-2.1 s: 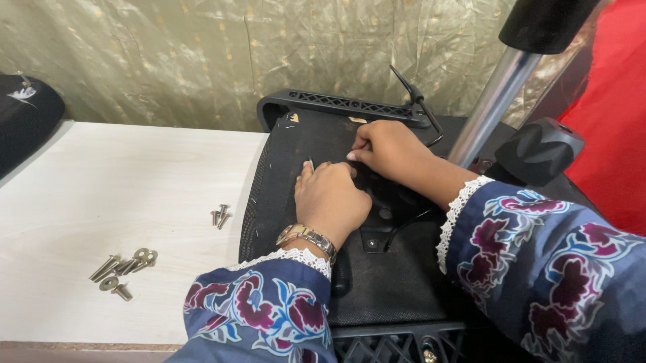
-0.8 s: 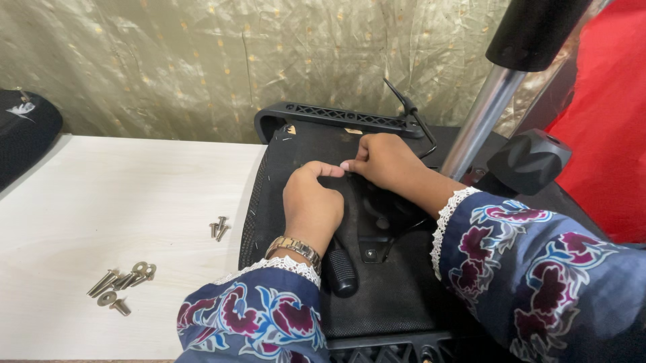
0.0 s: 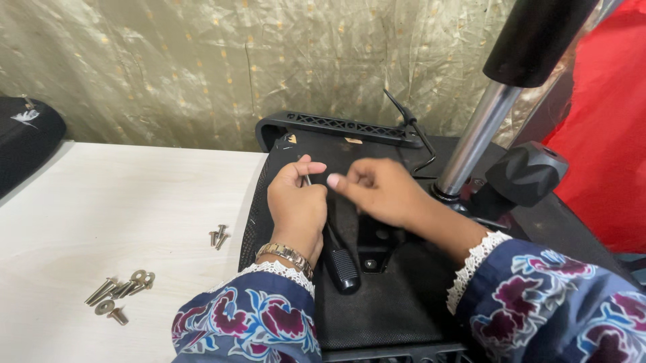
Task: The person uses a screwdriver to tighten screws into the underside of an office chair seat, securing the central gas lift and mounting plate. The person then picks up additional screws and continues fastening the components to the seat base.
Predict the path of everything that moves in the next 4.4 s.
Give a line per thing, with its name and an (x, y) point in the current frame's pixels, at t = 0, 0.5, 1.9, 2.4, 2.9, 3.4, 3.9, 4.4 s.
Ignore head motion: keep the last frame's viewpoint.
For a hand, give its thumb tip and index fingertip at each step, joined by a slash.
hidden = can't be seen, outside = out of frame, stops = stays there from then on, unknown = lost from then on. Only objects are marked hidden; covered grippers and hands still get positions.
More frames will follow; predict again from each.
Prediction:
black-handled screwdriver: (332, 242) (340, 213) (397, 95) (384, 91) (385, 92) (387, 93) (384, 89) (380, 93)
left hand: (322, 193)/(321, 166) (307, 180)/(308, 156) (357, 181)/(351, 171) (358, 181)/(351, 169) (359, 189)/(343, 176) (364, 194)/(343, 178) stops
right hand: (337, 184)/(352, 190) (345, 236)/(345, 206) (391, 90)/(409, 73) (361, 95)/(388, 63) (364, 98)/(387, 74) (363, 99)/(387, 72) (362, 94)/(378, 75) (360, 100)/(385, 80)

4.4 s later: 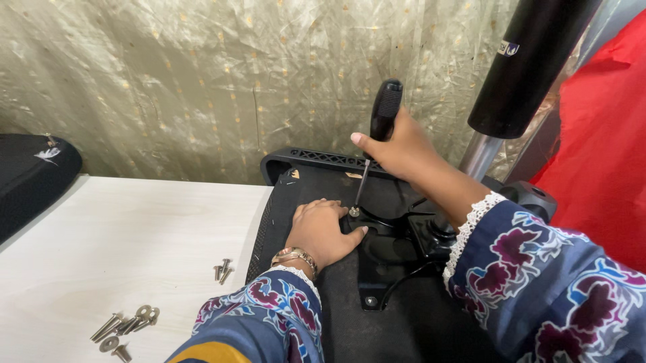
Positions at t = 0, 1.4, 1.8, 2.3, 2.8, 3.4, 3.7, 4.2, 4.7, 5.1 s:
right hand: (360, 141)/(383, 122) (362, 145)/(384, 137) (361, 144)/(380, 130) (362, 140)/(372, 121) (366, 145)/(386, 138) (356, 142)/(364, 123) (359, 141)/(373, 123) (360, 144)/(372, 118) (365, 148)/(389, 133) (361, 147)/(377, 135)

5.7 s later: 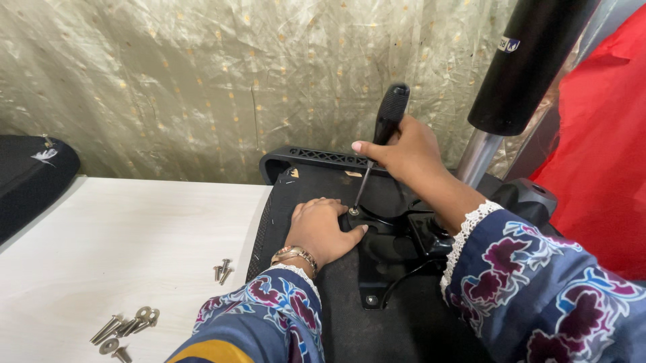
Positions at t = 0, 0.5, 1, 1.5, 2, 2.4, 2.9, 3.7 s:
right hand: (363, 150)/(386, 141) (354, 145)/(369, 130) (357, 143)/(372, 129) (362, 146)/(387, 131) (358, 141)/(370, 122) (360, 142)/(372, 124) (354, 148)/(377, 129) (361, 101)/(375, 115)

